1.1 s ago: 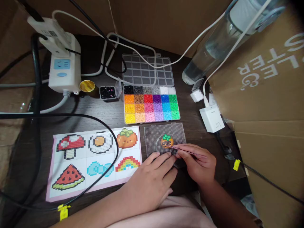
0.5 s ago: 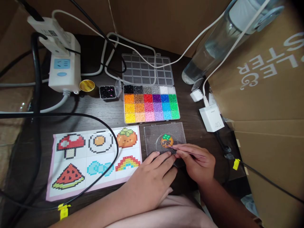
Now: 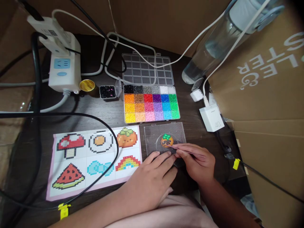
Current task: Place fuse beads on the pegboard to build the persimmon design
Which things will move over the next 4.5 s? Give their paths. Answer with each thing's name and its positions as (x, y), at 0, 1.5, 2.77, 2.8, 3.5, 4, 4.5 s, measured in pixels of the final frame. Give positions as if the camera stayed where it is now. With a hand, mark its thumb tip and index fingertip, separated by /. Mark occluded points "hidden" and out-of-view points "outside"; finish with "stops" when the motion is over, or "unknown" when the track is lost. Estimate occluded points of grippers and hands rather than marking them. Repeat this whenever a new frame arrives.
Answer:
pink tweezers: (188, 149) (204, 136) (174, 114) (173, 114) (157, 108) stops
left hand: (172, 189)/(177, 170) (172, 189)/(178, 173) (174, 187)/(173, 171) (174, 187)/(173, 171) (174, 177)/(173, 173) (174, 179)/(175, 174) (174, 181)/(173, 173)
right hand: (179, 150)/(176, 148) (201, 136)/(199, 133) (163, 111)/(160, 108) (160, 113)/(157, 110) (147, 108)/(143, 109) stops

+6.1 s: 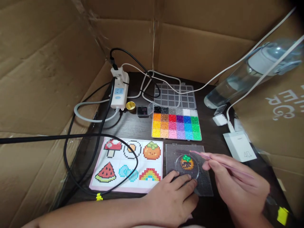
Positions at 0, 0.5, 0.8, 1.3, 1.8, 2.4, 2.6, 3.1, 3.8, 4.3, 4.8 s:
pink tweezers: (221, 164) (215, 176) (214, 176) (213, 176) (213, 177) (213, 176) (213, 175) (213, 176) (214, 175) (201, 123) (182, 124)
left hand: (194, 215)/(195, 197) (194, 212)/(197, 195) (194, 212)/(198, 194) (195, 211)/(198, 194) (194, 215)/(197, 196) (194, 214)/(198, 196) (194, 213)/(198, 195) (194, 213)/(198, 195) (194, 214)/(196, 196) (195, 214)/(192, 193) (193, 197)/(193, 194)
right hand: (211, 158)/(208, 157) (207, 174)/(205, 169) (204, 174)/(201, 168) (204, 174)/(202, 170) (203, 175)/(201, 170) (203, 175)/(201, 169) (203, 174)/(201, 168) (203, 174)/(199, 168) (205, 174)/(203, 169) (190, 122)/(186, 122) (171, 123)/(170, 124)

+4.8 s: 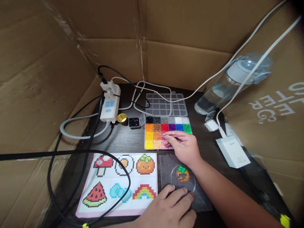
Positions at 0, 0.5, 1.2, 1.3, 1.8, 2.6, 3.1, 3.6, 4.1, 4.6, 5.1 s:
pink tweezers: (175, 136) (173, 135) (173, 136) (173, 136) (176, 136) (213, 190) stops
left hand: (193, 215)/(192, 212) (194, 219)/(193, 213) (195, 225)/(193, 214) (195, 226)/(192, 213) outside/(192, 212) outside/(197, 212) stops
right hand: (164, 135)/(163, 136) (163, 135)/(163, 136) (162, 136)/(161, 135) (162, 135)/(162, 136) (167, 134)/(166, 134) (206, 190)/(201, 183) (203, 189)/(197, 184) stops

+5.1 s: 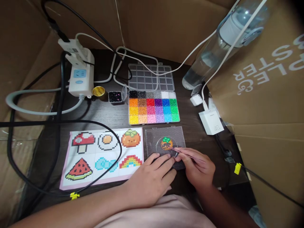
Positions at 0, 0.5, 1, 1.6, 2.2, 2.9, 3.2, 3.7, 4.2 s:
pink tweezers: (188, 154) (187, 153) (191, 150) (200, 144) (201, 143) (198, 144) (196, 146) stops
right hand: (181, 154)/(177, 150) (180, 153)/(176, 148) (186, 151)/(184, 147) (201, 144)/(199, 139) (202, 144)/(200, 140) (196, 146)/(197, 143) (193, 147)/(193, 145) stops

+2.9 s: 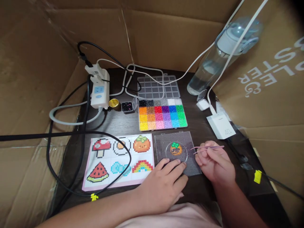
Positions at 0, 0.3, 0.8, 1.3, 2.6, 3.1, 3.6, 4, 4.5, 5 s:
pink tweezers: (208, 148) (206, 150) (205, 150) (205, 150) (175, 113) (166, 114) (166, 115) (167, 116) (192, 129) (198, 155)
right hand: (206, 149)/(207, 147) (203, 151)/(203, 148) (204, 152)/(204, 148) (205, 152)/(204, 148) (166, 114)/(164, 112) (157, 116)/(157, 117) (158, 116)/(158, 117) (158, 116)/(159, 117) (184, 130)/(183, 129) (191, 155)/(189, 152)

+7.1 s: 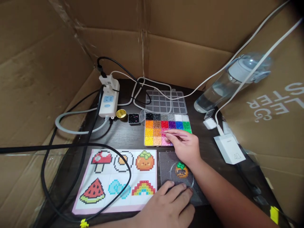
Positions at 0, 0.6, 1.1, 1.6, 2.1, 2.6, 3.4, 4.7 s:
pink tweezers: (174, 132) (174, 134) (174, 134) (190, 138) (212, 180) (209, 182) (208, 181) (211, 163)
right hand: (166, 133)/(165, 132) (165, 134)/(164, 132) (166, 134)/(164, 132) (179, 136)/(177, 135) (203, 178)/(201, 173) (200, 180)/(196, 176) (200, 180)/(196, 174) (206, 161)/(202, 157)

